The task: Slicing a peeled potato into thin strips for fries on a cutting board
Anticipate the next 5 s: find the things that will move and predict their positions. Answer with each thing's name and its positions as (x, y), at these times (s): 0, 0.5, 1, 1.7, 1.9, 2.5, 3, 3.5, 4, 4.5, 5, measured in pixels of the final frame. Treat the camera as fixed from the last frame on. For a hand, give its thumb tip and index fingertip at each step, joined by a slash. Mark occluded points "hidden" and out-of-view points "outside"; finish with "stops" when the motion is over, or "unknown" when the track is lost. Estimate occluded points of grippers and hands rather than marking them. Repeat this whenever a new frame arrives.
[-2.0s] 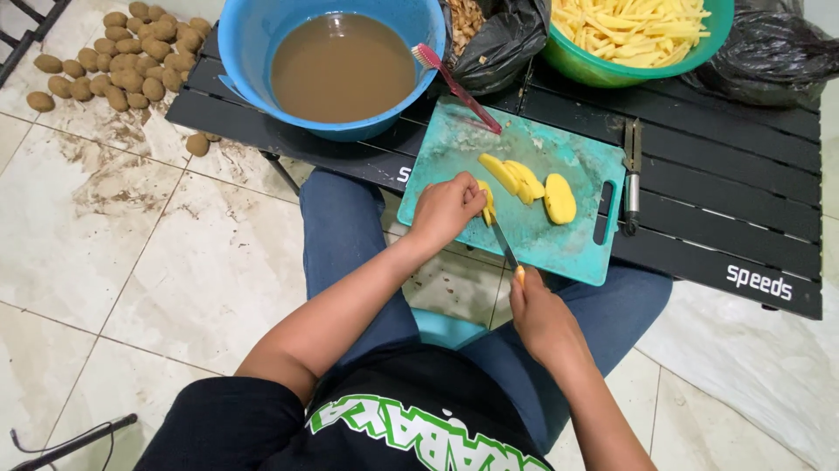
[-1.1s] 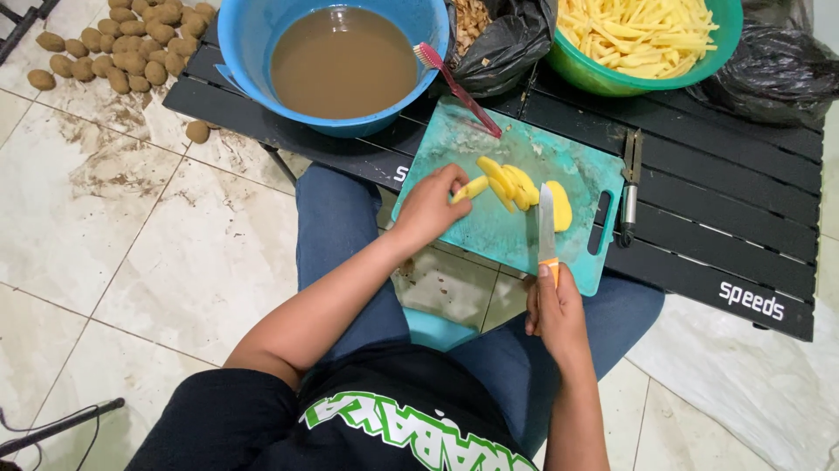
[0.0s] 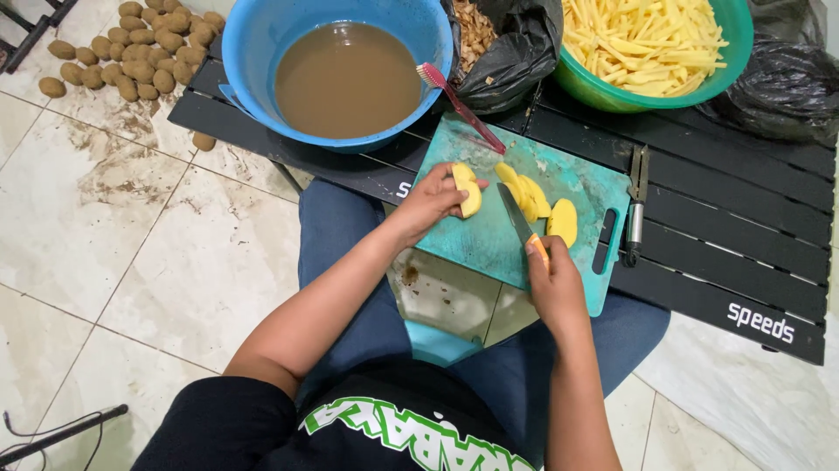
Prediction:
knife with orange handle: (524, 229) (533, 222) (534, 257) (533, 223) (527, 229) (491, 242) (475, 237) (475, 237) (474, 231) (488, 226) (477, 234)
left hand: (467, 192)/(463, 171) (467, 192)/(480, 178) (462, 189)/(470, 173) (461, 187)/(457, 174) (464, 189)/(463, 177) (467, 187)/(467, 182) (463, 183)/(461, 162) stops
right hand: (530, 252)/(529, 250) (542, 250)/(544, 241) (562, 275)/(556, 271) (553, 244)/(547, 240) (548, 250)/(543, 249) (494, 272)/(504, 252) (472, 268)/(485, 249) (473, 266)/(486, 247) (474, 262)/(485, 244) (484, 259)/(498, 246) (473, 263)/(487, 252)

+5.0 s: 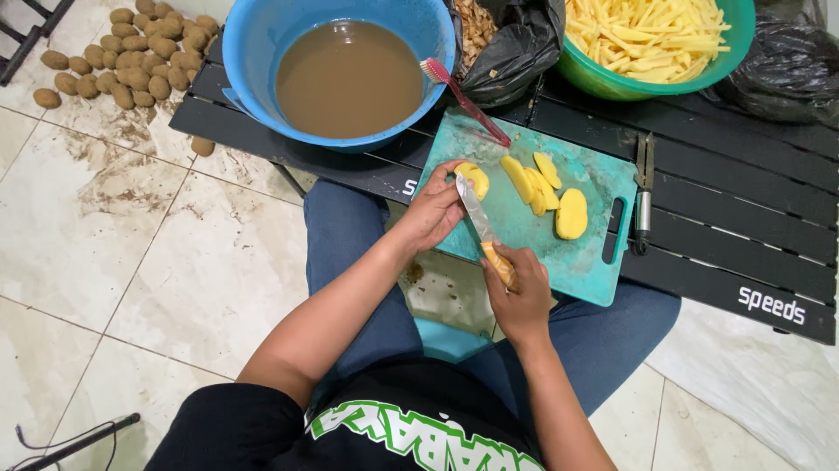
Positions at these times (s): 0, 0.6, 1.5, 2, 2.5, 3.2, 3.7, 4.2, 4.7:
knife with orange handle: (482, 230) (485, 224) (491, 235) (495, 238) (491, 239) (491, 238) (518, 224) (505, 238) (504, 240)
peeled potato piece: (473, 181) (478, 182) (473, 181) (475, 184) (476, 183) (476, 185) (482, 193) (486, 188) (492, 189)
left hand: (468, 181)/(464, 161) (473, 185)/(467, 160) (466, 180)/(466, 164) (470, 186)/(476, 160) (471, 183)/(478, 162) (473, 188)/(480, 160) (474, 193)/(478, 159) (475, 195)/(486, 176) (479, 192)/(488, 181)
right hand: (480, 260)/(494, 248) (485, 255)/(498, 241) (489, 268)/(504, 253) (491, 270)/(506, 254) (489, 271)/(503, 256) (489, 270)/(503, 253) (518, 247)/(531, 233) (506, 267)/(516, 250) (505, 270)/(516, 253)

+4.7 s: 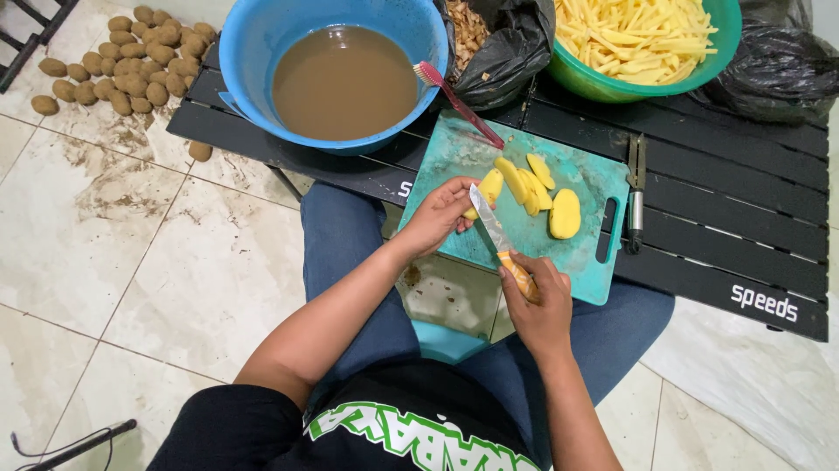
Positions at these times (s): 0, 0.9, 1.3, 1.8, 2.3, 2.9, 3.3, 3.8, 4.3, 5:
knife with orange handle: (498, 241) (491, 237) (495, 234) (493, 228) (493, 222) (498, 224) (504, 231) (528, 218) (503, 232) (531, 226)
left hand: (473, 194)/(482, 184) (473, 199)/(481, 184) (474, 196)/(482, 184) (478, 200)/(484, 192) (480, 201)/(484, 193) (483, 206)/(486, 201) (484, 207)/(488, 199) (478, 201)/(485, 190) stops
right hand: (499, 270)/(511, 254) (490, 265)/(502, 250) (497, 264)/(507, 247) (497, 253)/(504, 241) (495, 248)/(505, 237) (500, 249)/(511, 239) (506, 257)/(517, 246) (526, 247)/(538, 236) (505, 259)/(518, 249) (529, 254)/(544, 244)

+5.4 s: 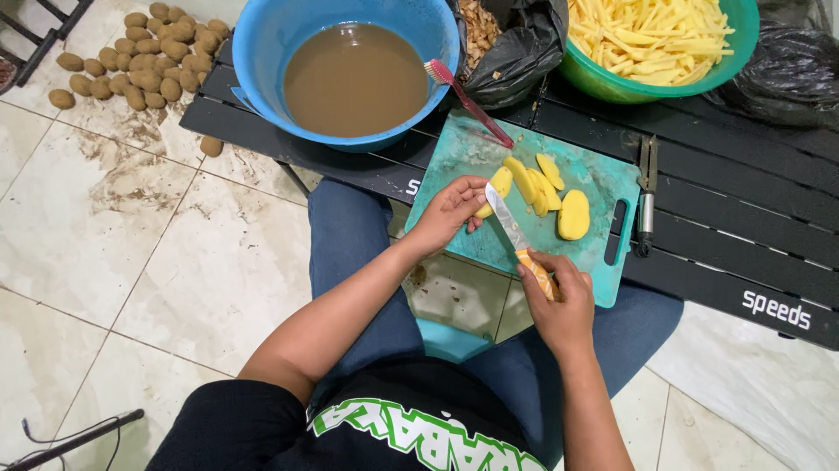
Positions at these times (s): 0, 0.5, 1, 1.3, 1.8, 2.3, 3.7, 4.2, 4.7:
knife with orange handle: (516, 241) (509, 229) (509, 227) (503, 213) (511, 221) (554, 211) (525, 237) stops
peeled potato piece: (496, 191) (503, 202) (507, 207) (508, 204) (506, 204) (500, 198) (486, 204) stops
left hand: (482, 197)/(490, 183) (487, 208)/(494, 197) (492, 211)/(500, 203) (491, 211)/(497, 206) (492, 206)/(495, 203) (487, 202)/(495, 190) stops
right hand: (518, 269)/(530, 258) (514, 259)/(524, 247) (510, 255)/(523, 246) (503, 240)/(516, 230) (510, 250)/(523, 239) (550, 241)/(563, 227) (528, 264)/(541, 250) stops

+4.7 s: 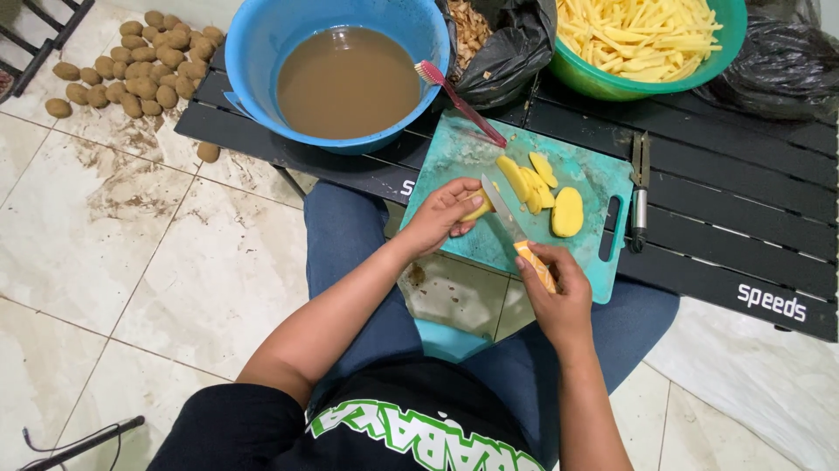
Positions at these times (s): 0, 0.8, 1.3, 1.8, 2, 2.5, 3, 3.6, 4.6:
knife with orange handle: (515, 233) (517, 226) (521, 240) (513, 228) (510, 235) (505, 224) (507, 225) (529, 225) (527, 221)
left hand: (478, 201)/(484, 189) (491, 216)/(497, 210) (487, 208)/(493, 200) (485, 207)/(491, 201) (480, 206)/(485, 198) (481, 206)/(488, 199) (480, 205)/(486, 200) (483, 208)/(492, 200) (483, 208)/(494, 200)
right hand: (521, 261)/(531, 248) (519, 254)/(530, 242) (525, 268)/(537, 255) (515, 255)/(525, 244) (513, 262)/(523, 252) (507, 249)/(519, 240) (506, 251)/(522, 240) (528, 250)/(541, 240) (545, 240)/(540, 231)

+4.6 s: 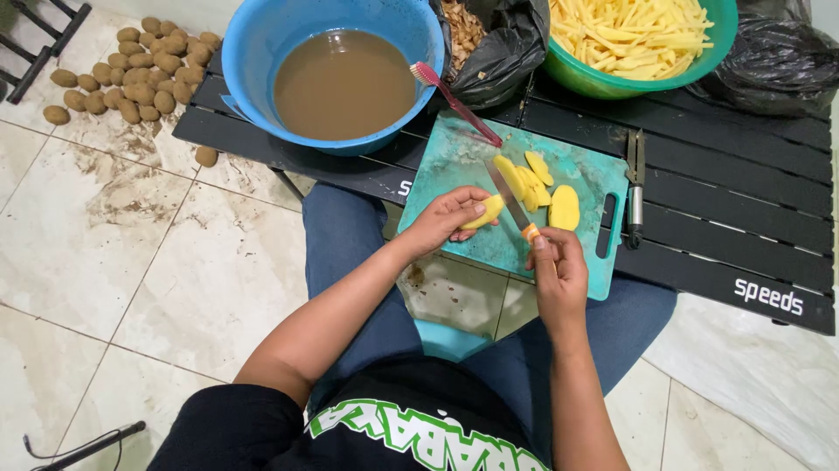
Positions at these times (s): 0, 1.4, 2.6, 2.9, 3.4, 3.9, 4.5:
knife with orange handle: (523, 220) (539, 182) (553, 52) (489, 5) (500, 23) (514, 150) (473, 218)
peeled potato piece: (484, 212) (478, 210) (467, 192) (467, 195) (463, 195) (455, 182) (461, 178)
left hand: (480, 208)/(490, 200) (476, 205)/(486, 198) (461, 187)/(471, 178) (461, 190)/(472, 182) (457, 190)/(468, 182) (449, 169)/(453, 176) (456, 168)/(459, 175)
right hand: (540, 239)/(536, 230) (528, 208)/(532, 213) (512, 66)/(536, 91) (471, 64)/(505, 60) (493, 90)/(518, 75) (527, 172)/(518, 191) (468, 244)/(488, 243)

